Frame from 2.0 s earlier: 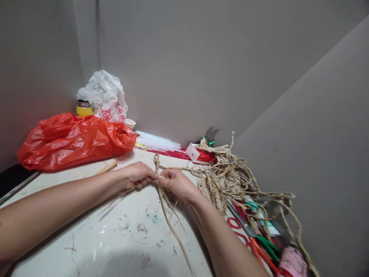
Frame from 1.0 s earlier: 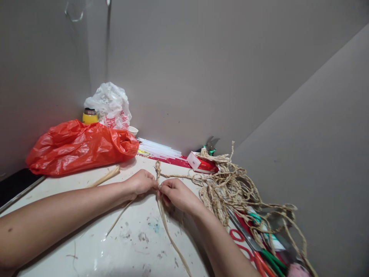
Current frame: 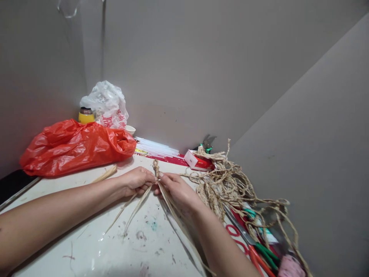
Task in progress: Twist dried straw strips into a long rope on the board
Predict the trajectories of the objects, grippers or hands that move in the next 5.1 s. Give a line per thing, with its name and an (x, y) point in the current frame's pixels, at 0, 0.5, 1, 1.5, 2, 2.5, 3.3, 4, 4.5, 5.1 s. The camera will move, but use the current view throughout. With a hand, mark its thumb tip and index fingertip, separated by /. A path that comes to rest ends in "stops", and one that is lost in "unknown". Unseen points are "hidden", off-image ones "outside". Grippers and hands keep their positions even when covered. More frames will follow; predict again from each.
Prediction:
bunch of flat dried straw strips: (104, 175) (104, 175) (104, 175) (104, 175) (104, 175) (104, 175) (104, 175) (104, 175) (106, 172) (107, 167)
left hand: (160, 181)/(151, 181) (156, 184)/(154, 187) (159, 192)/(158, 191) (152, 176)/(152, 180) (154, 183)/(151, 189) (156, 187)/(152, 190) (157, 187)/(149, 185) (160, 192)/(153, 192) (148, 180)/(142, 184) (109, 172)/(105, 172)
right hand: (159, 173)/(159, 184) (156, 179)/(161, 189) (153, 183)/(159, 191) (155, 184)/(155, 187) (156, 187)/(157, 193) (159, 188)/(160, 196) (164, 182)/(163, 192) (154, 181)/(159, 193) (159, 181)/(164, 190) (158, 182)/(164, 191)

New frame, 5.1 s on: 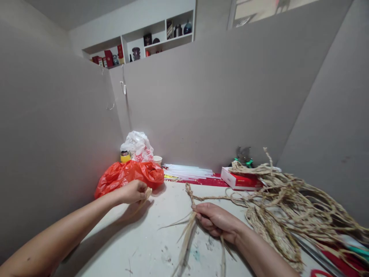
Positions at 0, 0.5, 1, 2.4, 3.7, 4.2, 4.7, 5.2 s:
braided straw rope with loose ends: (194, 208) (195, 204) (192, 204) (191, 203) (192, 205) (192, 200) (192, 204) (192, 205)
bunch of flat dried straw strips: (146, 195) (179, 222) (190, 235) (187, 237) (145, 185) (143, 201) stops
left hand: (148, 198)/(145, 198) (184, 204)/(182, 199) (191, 208)/(185, 206) (187, 209)/(186, 194) (149, 181)/(146, 177) (194, 202)/(190, 205) (191, 202)/(190, 206) (188, 196)/(183, 196)
right hand: (193, 206)/(200, 216) (193, 204)/(193, 212) (190, 204)/(200, 213) (187, 204)/(198, 215) (188, 206)/(197, 214) (188, 204)/(197, 215) (187, 207)/(197, 220) (189, 206)/(198, 219)

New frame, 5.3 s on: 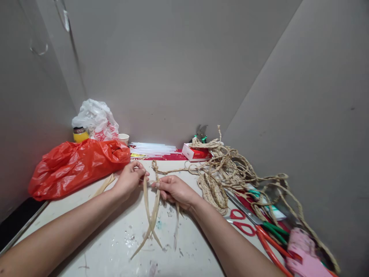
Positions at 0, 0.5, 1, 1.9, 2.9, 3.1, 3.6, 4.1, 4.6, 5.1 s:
left hand: (150, 170)/(144, 171) (155, 181)/(155, 182) (154, 183)/(155, 186) (156, 184)/(152, 186) (157, 183)/(153, 186) (155, 185)/(151, 188) (152, 185)/(151, 188) (152, 187)/(151, 189) (152, 181)/(152, 187) (155, 181)/(155, 190)
right hand: (153, 184)/(160, 193) (156, 184)/(155, 189) (156, 184)/(162, 193) (156, 186)/(157, 193) (154, 187)/(154, 195) (153, 189)/(157, 198) (153, 187)/(154, 196) (154, 192)/(159, 198) (152, 186)/(154, 197) (152, 187)/(156, 200)

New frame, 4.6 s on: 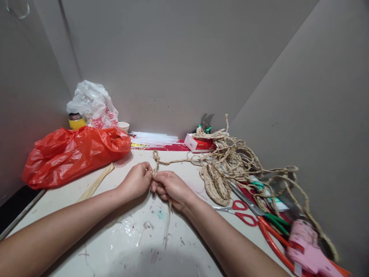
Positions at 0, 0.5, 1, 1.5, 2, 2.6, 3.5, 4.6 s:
left hand: (153, 172)/(153, 177) (156, 171)/(156, 180) (154, 173)/(152, 171) (151, 177)/(151, 178) (150, 179)/(151, 181) (154, 180)/(153, 178) (152, 173)/(155, 173) (159, 177)/(154, 180)
right hand: (153, 176)/(155, 188) (153, 177)/(157, 190) (156, 178)/(159, 188) (155, 178)/(157, 188) (156, 180)/(157, 187) (154, 178)/(160, 188) (156, 176)/(156, 181) (155, 178)/(162, 184)

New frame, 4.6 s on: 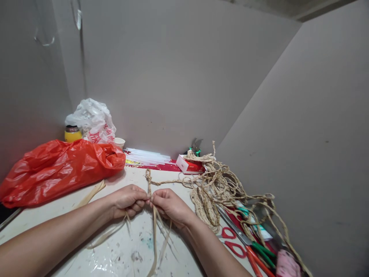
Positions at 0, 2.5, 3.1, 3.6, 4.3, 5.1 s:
braided straw rope with loose ends: (150, 196) hidden (145, 195) (149, 199) (148, 202) (148, 204)
right hand: (148, 200)/(155, 206) (165, 201)/(166, 205) (140, 190)/(139, 204) (147, 202)/(154, 211) (144, 207)/(152, 210) (149, 210)/(150, 215)

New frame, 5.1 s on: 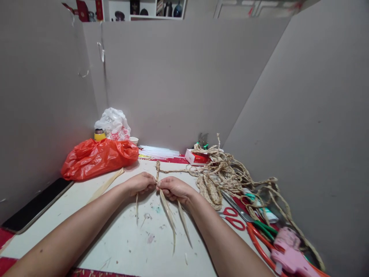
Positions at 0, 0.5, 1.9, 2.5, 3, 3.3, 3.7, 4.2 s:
right hand: (158, 186)/(159, 189) (161, 189)/(162, 193) (157, 182)/(161, 192) (156, 185)/(161, 188) (160, 185)/(160, 187) (160, 185)/(161, 189) (158, 189)/(162, 196) (163, 189)/(164, 197)

